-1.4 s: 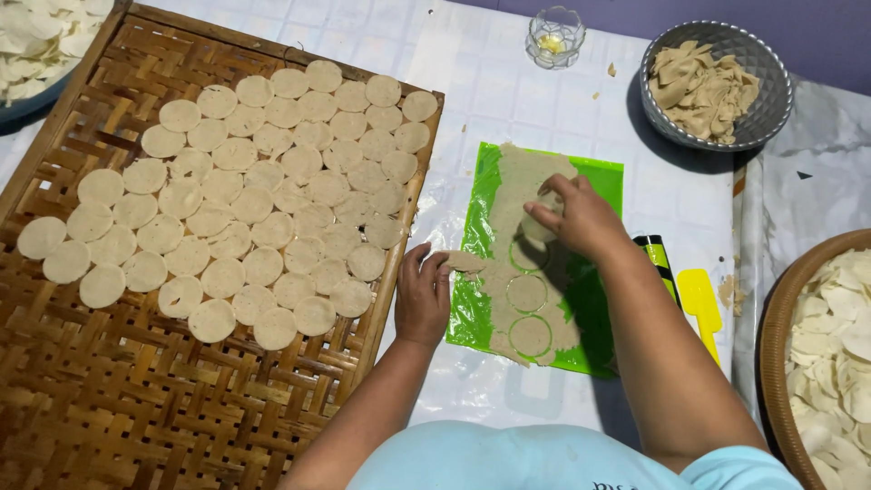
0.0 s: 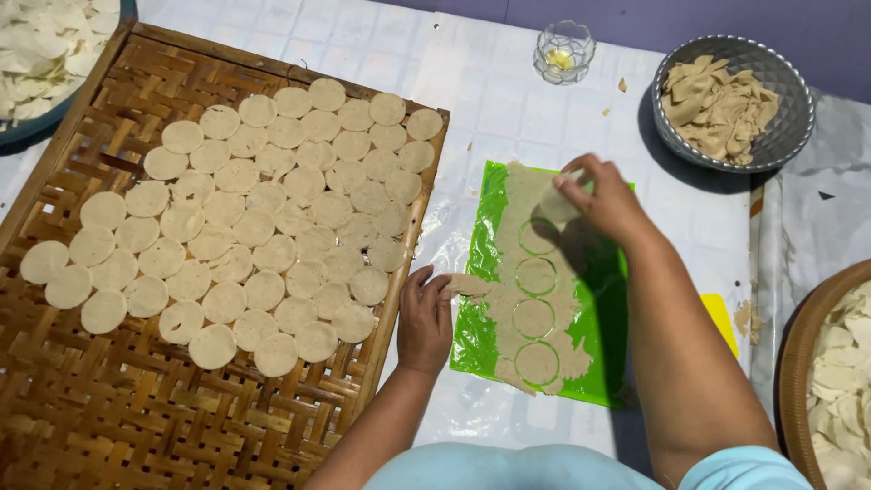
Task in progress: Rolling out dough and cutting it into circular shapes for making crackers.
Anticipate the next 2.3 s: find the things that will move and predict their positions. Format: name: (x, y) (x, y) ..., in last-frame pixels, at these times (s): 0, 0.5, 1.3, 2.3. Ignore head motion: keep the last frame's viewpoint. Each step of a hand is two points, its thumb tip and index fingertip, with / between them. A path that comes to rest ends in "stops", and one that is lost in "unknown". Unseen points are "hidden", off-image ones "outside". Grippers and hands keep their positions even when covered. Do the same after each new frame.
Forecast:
small translucent plastic cup (dough cutter): (559, 201) (538, 188) (534, 183) (689, 196)
right hand: (555, 184)/(566, 175) (531, 176)/(541, 165) (519, 182)/(534, 175) (564, 229)/(581, 225)

